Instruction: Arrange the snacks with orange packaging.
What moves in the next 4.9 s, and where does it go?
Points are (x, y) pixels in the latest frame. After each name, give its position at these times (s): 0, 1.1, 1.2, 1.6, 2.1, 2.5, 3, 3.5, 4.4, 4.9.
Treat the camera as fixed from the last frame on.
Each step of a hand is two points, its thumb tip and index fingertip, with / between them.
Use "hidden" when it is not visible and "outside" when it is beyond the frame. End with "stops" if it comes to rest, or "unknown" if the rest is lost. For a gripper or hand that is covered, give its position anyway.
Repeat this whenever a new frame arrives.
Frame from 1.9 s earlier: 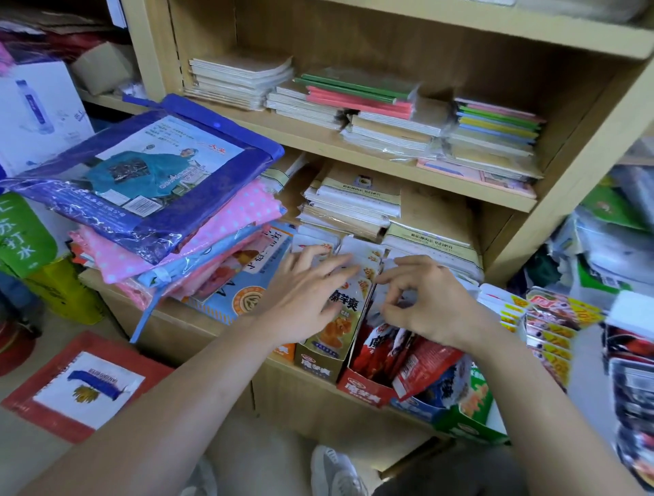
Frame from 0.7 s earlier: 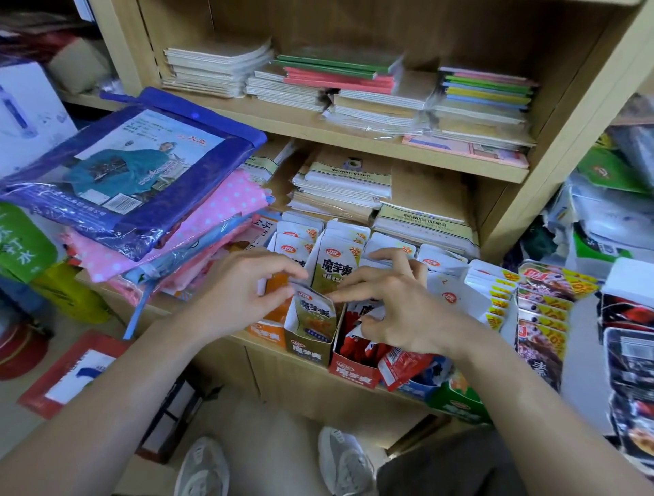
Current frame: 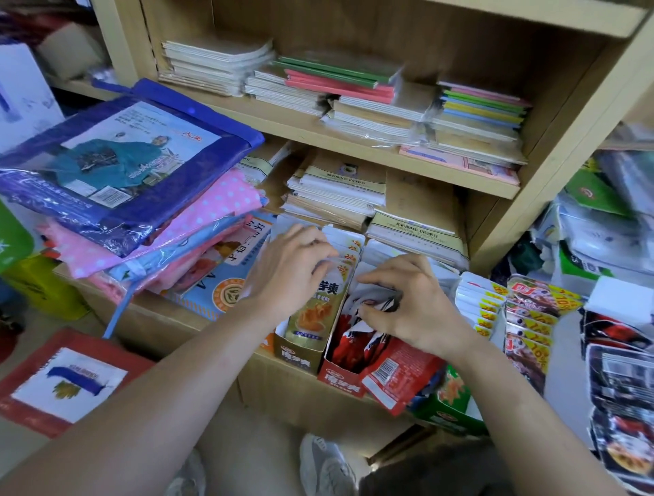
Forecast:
olive-yellow snack packets: (317, 305) (331, 272) stops
red-orange snack packet: (399, 374) (418, 385) (414, 381) (390, 345) (375, 341) (375, 342) (382, 332) (394, 324) (379, 336) (371, 332)
bunch of red-orange snack packets: (361, 332) (361, 330) (361, 331) (361, 363) (344, 309) (337, 317) (352, 301) (361, 308) (367, 312) (368, 286)
left hand: (330, 265)/(332, 254) (362, 313)/(356, 294) (361, 311)/(358, 293) (370, 346)/(373, 332) (348, 341)/(342, 328) (354, 333)/(333, 308) (353, 323)/(353, 285) (360, 312)/(360, 322) (387, 342)/(367, 310) (359, 307)/(357, 292)
right hand: (362, 309)/(357, 277) (434, 375)/(431, 359) (427, 372)/(428, 358) (429, 337)/(422, 311) (404, 299)/(395, 290) (395, 297)/(384, 288) (420, 304)/(420, 263) (428, 288)/(430, 290) (388, 308)/(385, 299) (411, 306)/(413, 306)

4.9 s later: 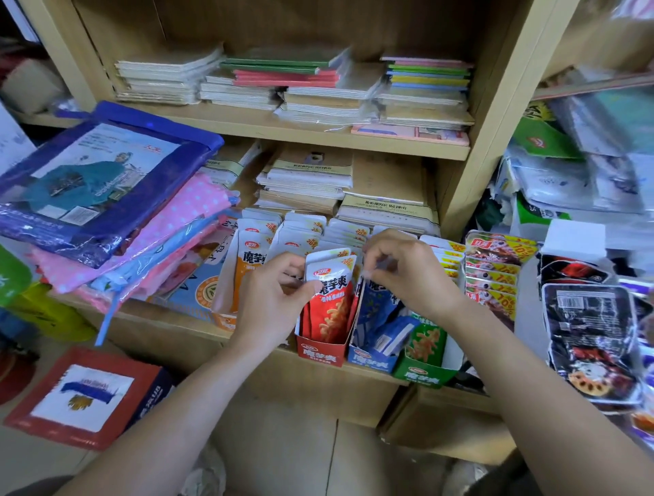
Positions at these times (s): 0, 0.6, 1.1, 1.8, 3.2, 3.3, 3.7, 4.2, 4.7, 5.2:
red-orange snack packet: (330, 302) (332, 301) (336, 299) (326, 320) (322, 326) (325, 321) (330, 313) stops
bunch of red-orange snack packets: (325, 261) (327, 267) (317, 280) (325, 277) (336, 277) (335, 277) (339, 266) (339, 264) (341, 263) (330, 269)
left hand: (320, 282)/(314, 268) (313, 259)/(329, 247) (321, 289)/(326, 268) (287, 281)/(309, 264) (310, 305)/(326, 300) (314, 292)/(325, 287) (325, 278)/(332, 242) (324, 278)/(323, 253) (324, 271)/(316, 249) (345, 297)/(313, 247)
right hand: (372, 274)/(370, 274) (352, 262)/(353, 251) (367, 271)/(358, 239) (346, 297)/(330, 281) (355, 254)/(353, 249) (349, 266)/(346, 261) (366, 255)/(361, 238) (353, 253)/(355, 244) (367, 245)/(366, 231) (371, 283)/(351, 266)

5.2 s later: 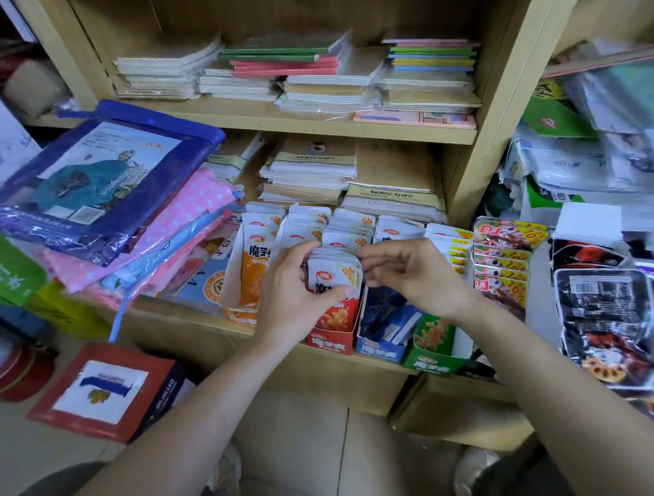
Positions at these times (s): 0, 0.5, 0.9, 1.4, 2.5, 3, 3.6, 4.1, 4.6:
red-orange snack packet: (335, 302) (372, 293) stops
bunch of red-orange snack packets: (335, 261) (348, 255) stops
blue snack packet: (399, 325) (399, 325) (403, 303) (393, 291) (396, 231) (430, 251) (404, 287) (375, 276) (379, 264)
blue snack packet: hidden hidden hidden (385, 317) (394, 276) (398, 248) (399, 272) (400, 292) (437, 250)
left hand: (352, 288)/(318, 239) (372, 302)/(365, 259) (385, 312)/(388, 308) (376, 280)/(373, 279) (356, 277)/(343, 226) (339, 274)/(343, 266) (367, 279)/(371, 251) (352, 254)/(351, 253) (351, 245)/(352, 242)
right hand: (377, 273)/(357, 256) (430, 264)/(418, 253) (418, 259)/(418, 257) (411, 242)/(413, 241) (432, 236)/(437, 207) (456, 231)/(459, 213) (417, 255)/(409, 248) (413, 272)/(440, 287) (457, 233)/(463, 249)

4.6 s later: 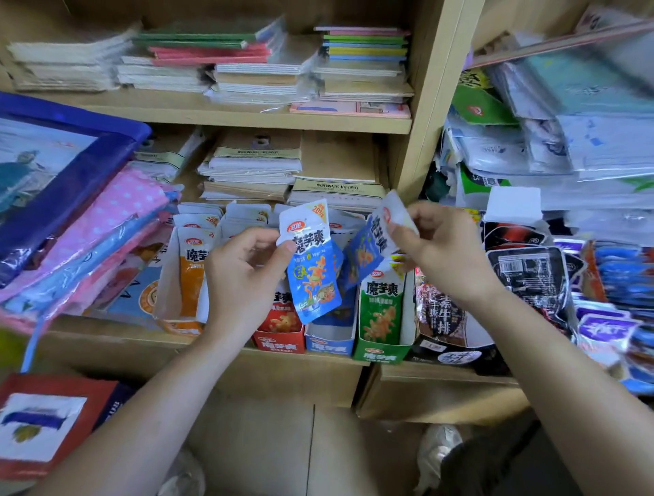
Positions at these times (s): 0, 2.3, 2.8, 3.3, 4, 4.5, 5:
blue snack packet: (311, 261) (330, 318) (329, 322) (328, 325) (336, 273) (334, 283) (332, 297)
blue snack packet: (374, 241) (336, 268) (336, 281) (335, 271) (344, 218) (338, 230) (342, 241)
left hand: (287, 242)/(286, 240) (319, 308)/(322, 304) unknown
right hand: (391, 223)/(398, 238) (351, 243)/(352, 233) (338, 253)/(335, 238) (347, 241)/(346, 243) (362, 207)/(361, 208) (356, 229)/(345, 225) (353, 251)/(358, 204)

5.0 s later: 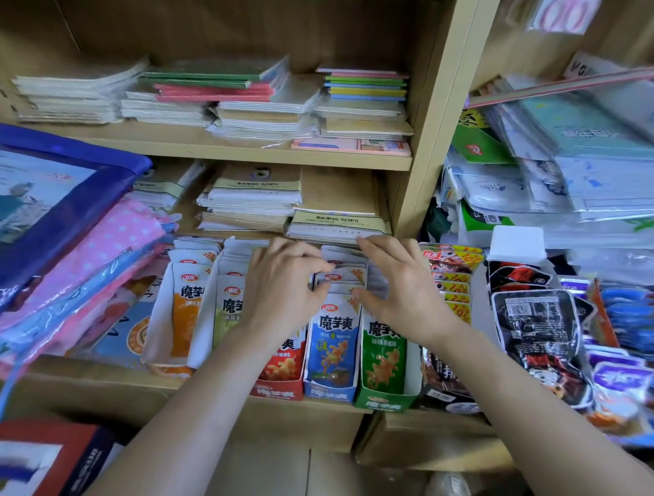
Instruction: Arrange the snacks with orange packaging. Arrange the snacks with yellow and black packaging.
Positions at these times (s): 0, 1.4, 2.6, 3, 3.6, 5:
blue snack packet: (333, 340) (343, 318) stops
black lotus root snack packet: (542, 346) (542, 346) (542, 346) (542, 338) (549, 346) (562, 343)
left hand: (327, 278)/(332, 261) (337, 309)/(334, 296) (405, 388)/(418, 346) (472, 413)/(454, 388) (455, 323)/(451, 260) (469, 319)/(455, 297)
right hand: (355, 290)/(360, 242) (390, 313)/(395, 305) (460, 298)/(452, 277) (507, 371)/(510, 334) (488, 378)/(493, 301) (490, 378)/(494, 305)

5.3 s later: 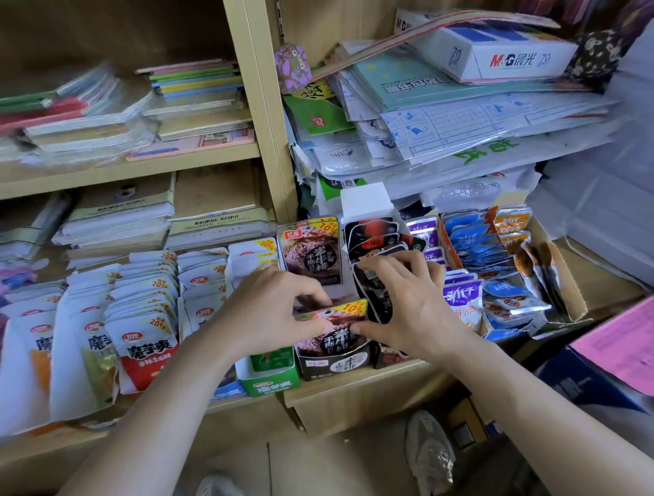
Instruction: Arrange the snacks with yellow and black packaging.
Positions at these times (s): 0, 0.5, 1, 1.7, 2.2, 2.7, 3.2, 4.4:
bunch of yellow and black snack packets: (333, 329) (326, 299) (314, 277) (309, 269) (309, 254) (322, 223) (327, 217) (325, 290)
yellow and black snack packet with clear back: hidden hidden (298, 321) (298, 321) (298, 321) (298, 321) (305, 296) (227, 254)
black lotus root snack packet: (380, 286) (373, 284) (391, 283) (395, 308) stops
left hand: (331, 320)/(331, 302) (316, 260)/(311, 262) (310, 246)/(307, 239) (301, 229)/(303, 221) (298, 220)/(301, 216) (287, 267)/(281, 251) (298, 268)/(289, 271) (227, 220)/(221, 231)
right hand: (352, 327)/(360, 266) (341, 291)/(351, 236) (322, 337)/(335, 323) (329, 267)/(339, 228) (323, 254)/(318, 233) (335, 226)/(337, 222) (340, 220)/(340, 213) (330, 244)/(333, 202)

